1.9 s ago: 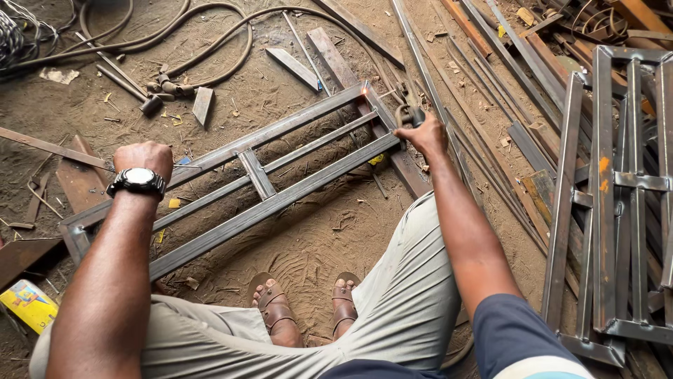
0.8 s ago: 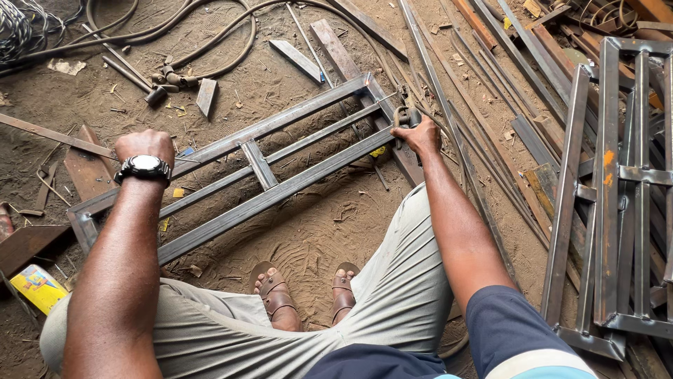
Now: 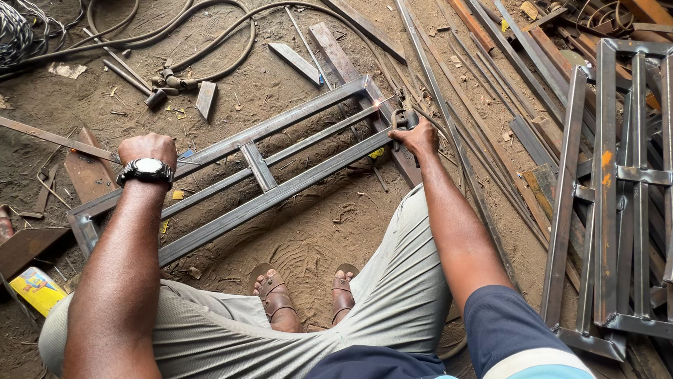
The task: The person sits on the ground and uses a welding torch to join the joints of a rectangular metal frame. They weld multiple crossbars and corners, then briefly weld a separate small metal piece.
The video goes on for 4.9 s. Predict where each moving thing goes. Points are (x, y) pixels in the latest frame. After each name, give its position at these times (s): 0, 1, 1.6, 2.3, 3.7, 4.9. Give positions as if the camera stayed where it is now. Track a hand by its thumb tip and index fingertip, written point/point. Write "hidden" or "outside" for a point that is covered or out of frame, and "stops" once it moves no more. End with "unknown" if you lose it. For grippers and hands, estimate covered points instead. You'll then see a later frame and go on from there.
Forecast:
welding electrode holder: (407, 114) (390, 106) (392, 104) (387, 98) (381, 98) (406, 122)
thin welding rod: (187, 162) (166, 149) (167, 147) (166, 138) (160, 137) (155, 136)
left hand: (170, 146)/(165, 154) (149, 132)/(143, 141) (150, 128)/(141, 139) (148, 120)/(144, 127) (141, 115)/(139, 123) (136, 121)/(127, 129)
right hand: (380, 130)/(420, 114) (365, 123)/(402, 108) (365, 116)/(395, 111) (362, 112)/(394, 107) (355, 113)/(396, 97) (384, 133)/(415, 120)

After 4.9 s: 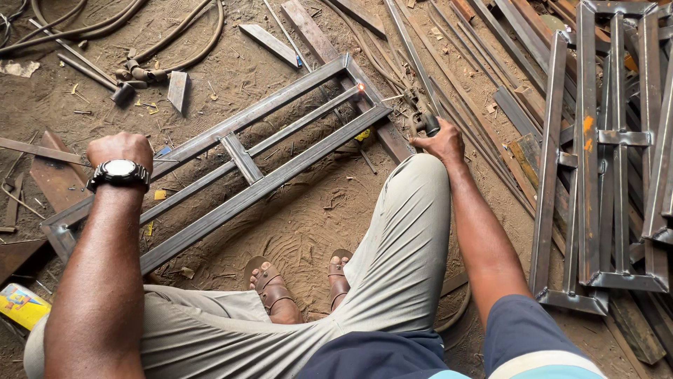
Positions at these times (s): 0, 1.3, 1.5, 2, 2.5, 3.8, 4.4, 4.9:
welding electrode holder: (423, 118) (416, 115) (417, 115) (416, 115) (414, 108) stops
thin welding rod: (166, 160) (171, 155) (171, 156) (172, 157) (166, 146) stops
left hand: (145, 147)/(135, 155) (150, 146)/(140, 152) (150, 143)/(143, 150) (152, 146)/(142, 152) (143, 131)/(139, 139) stops
right hand: (402, 131)/(432, 115) (395, 136)/(431, 106) (395, 136)/(431, 106) (395, 135)/(430, 105) (391, 127)/(428, 97) stops

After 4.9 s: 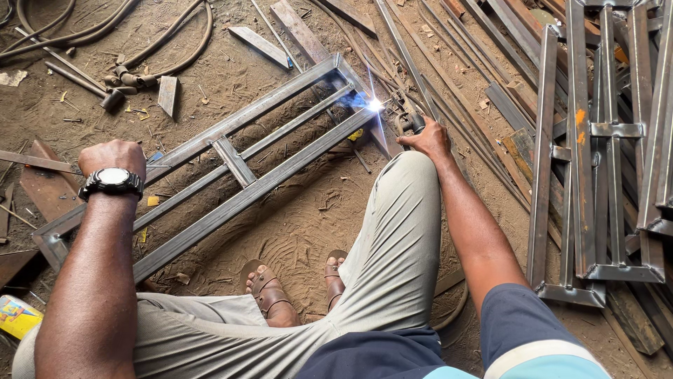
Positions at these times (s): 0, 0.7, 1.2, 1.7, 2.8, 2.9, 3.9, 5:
welding electrode holder: (411, 117) (414, 107) (413, 106) (413, 107) (413, 105) stops
thin welding rod: (159, 165) (160, 160) (162, 155) (161, 154) (161, 153) (161, 155) (161, 153) (163, 149)
left hand: (134, 155)/(130, 161) (138, 149)/(132, 155) (140, 146)/(132, 150) (140, 142)/(132, 148) (137, 140)/(135, 146) (137, 141)/(135, 146) (140, 143)/(132, 149) (140, 138)/(135, 144)
right hand: (388, 138)/(425, 108) (390, 126)/(420, 112) (392, 126)/(428, 101) (391, 128)/(428, 101) (391, 125)/(430, 99) (391, 126)/(430, 99) (393, 118)/(425, 100) (389, 122)/(427, 92)

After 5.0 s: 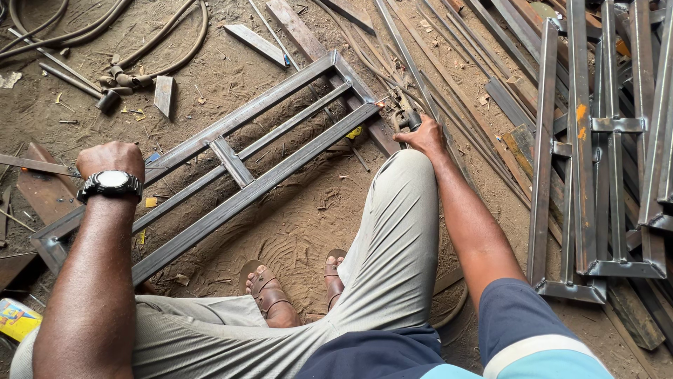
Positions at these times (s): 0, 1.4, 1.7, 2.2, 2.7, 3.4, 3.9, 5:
welding electrode holder: (407, 114) (415, 118) (414, 119) (417, 119) (417, 119) (417, 118) (419, 118) (435, 104)
left hand: (133, 158)/(128, 163) (142, 163)/(128, 171) (141, 156)/(132, 164) (139, 157)/(134, 163) (143, 156)/(136, 162) (146, 156)/(136, 162) (142, 155)/(137, 162) (146, 162)/(133, 168)
right hand: (385, 135)/(422, 105) (395, 134)/(419, 125) (394, 135)/(419, 127) (394, 133)/(418, 115) (396, 133)/(420, 126) (397, 135)/(421, 127) (397, 134)/(423, 118) (410, 122)/(438, 111)

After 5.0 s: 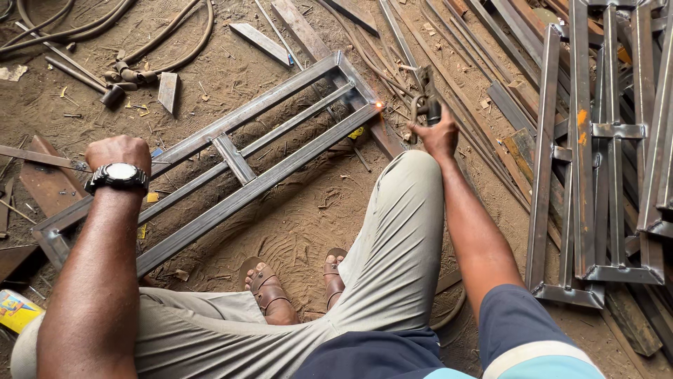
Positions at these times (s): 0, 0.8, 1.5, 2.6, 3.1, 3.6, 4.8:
welding electrode holder: (428, 100) (232, 172) (196, 154) (197, 148) (197, 145) (198, 142) (202, 140)
thin welding rod: (161, 162) (100, 234) (101, 215) (103, 206) (104, 203) (104, 202) (108, 199)
left hand: (141, 155)/(128, 161) (48, 220)/(54, 221) (65, 192)/(63, 203) (72, 184)/(65, 192) (71, 181)/(67, 188) (70, 184)/(67, 190) (70, 177)/(71, 184)
right hand: (404, 118)/(431, 107) (232, 208)/(245, 172) (192, 181)/(208, 155) (198, 178)/(214, 142) (197, 172)/(213, 140) (201, 170)/(216, 144) (200, 166)/(215, 143)

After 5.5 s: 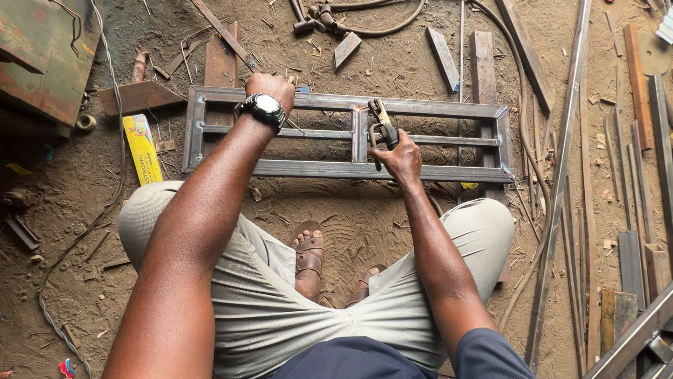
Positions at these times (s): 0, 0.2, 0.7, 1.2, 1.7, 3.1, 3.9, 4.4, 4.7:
welding electrode holder: (384, 125) (385, 126) (386, 125) (385, 128) (385, 127) (384, 128) (400, 148) (386, 167) (384, 165)
left hand: (287, 95)/(276, 98) (286, 96)/(279, 99) (285, 98)/(276, 102) (286, 97)/(275, 101) (285, 97)/(275, 100) (285, 100)/(276, 103) (294, 117)/(280, 116) stops
right hand: (373, 147)/(392, 136) (371, 148)/(393, 135) (368, 148)/(391, 135) (371, 149)/(389, 139) (367, 150)/(393, 135) (364, 149)/(396, 133) (385, 176)/(411, 158) (373, 193)/(402, 171) (370, 194)/(396, 173)

